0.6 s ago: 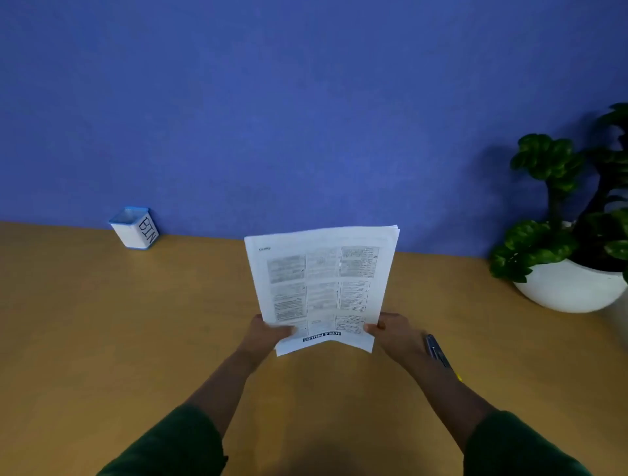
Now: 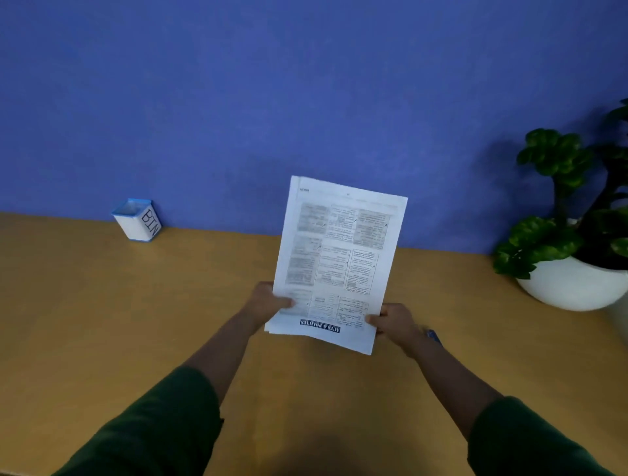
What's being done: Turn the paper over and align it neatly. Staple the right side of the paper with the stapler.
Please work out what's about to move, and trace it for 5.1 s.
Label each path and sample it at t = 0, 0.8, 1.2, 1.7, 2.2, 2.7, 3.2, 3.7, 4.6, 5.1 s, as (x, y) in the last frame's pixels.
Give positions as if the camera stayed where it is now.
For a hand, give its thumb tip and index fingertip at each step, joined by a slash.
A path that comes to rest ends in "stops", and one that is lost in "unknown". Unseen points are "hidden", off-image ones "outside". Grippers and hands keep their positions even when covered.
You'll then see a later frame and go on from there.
stack of printed paper sheets: (336, 263) (357, 296) (359, 298) stops
yellow and silver stapler: (433, 338) (433, 338) (433, 338) (439, 352) (419, 312) (403, 308) (395, 312) (398, 319) (375, 380) (362, 374)
left hand: (295, 305)/(295, 293) (339, 360)/(335, 356) (337, 364)/(333, 357) (338, 359)/(333, 353) (334, 357)/(329, 352) (331, 359)/(326, 353) (332, 358)/(327, 352) (333, 359)/(330, 353) (340, 355)/(335, 349) (334, 353)/(327, 349)
right hand: (366, 319)/(367, 317) (353, 341)/(358, 339) (364, 340)/(368, 340) (426, 369)/(456, 352) (405, 314)/(420, 297) (414, 281)/(380, 282) (375, 304)/(390, 295) (385, 325)/(399, 311) (356, 344)/(359, 374) (346, 342)/(343, 362)

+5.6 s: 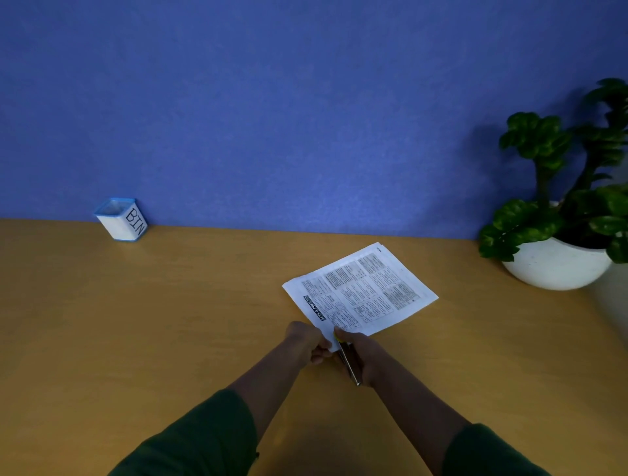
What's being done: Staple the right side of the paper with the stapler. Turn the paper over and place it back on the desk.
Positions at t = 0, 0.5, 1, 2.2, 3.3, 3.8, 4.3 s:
stack of printed paper sheets: (359, 293) (362, 293) (359, 289) (342, 246) (381, 294) (391, 282) (393, 284)
yellow and silver stapler: (348, 360) (350, 357) (420, 349) (485, 348) (485, 348) hidden hidden
left hand: (332, 349)/(327, 344) (332, 346)/(327, 342) (332, 336)/(328, 331) (307, 203)/(307, 201) (297, 281)/(286, 258) (278, 319)/(274, 299) (287, 313)/(284, 293)
right hand: (334, 333)/(334, 343) (336, 324)/(332, 337) (407, 324)/(410, 341) (394, 293)/(423, 271) (416, 326)/(425, 331) (428, 310)/(440, 309) (431, 306)/(459, 295)

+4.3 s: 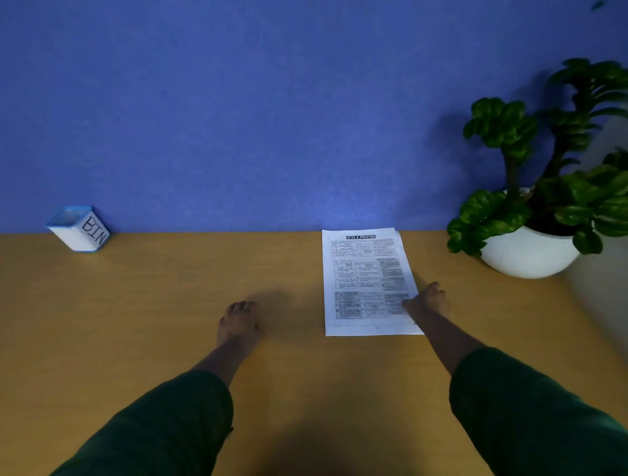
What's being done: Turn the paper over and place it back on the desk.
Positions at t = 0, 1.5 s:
right hand: (405, 302)/(433, 289) (437, 296)/(453, 304)

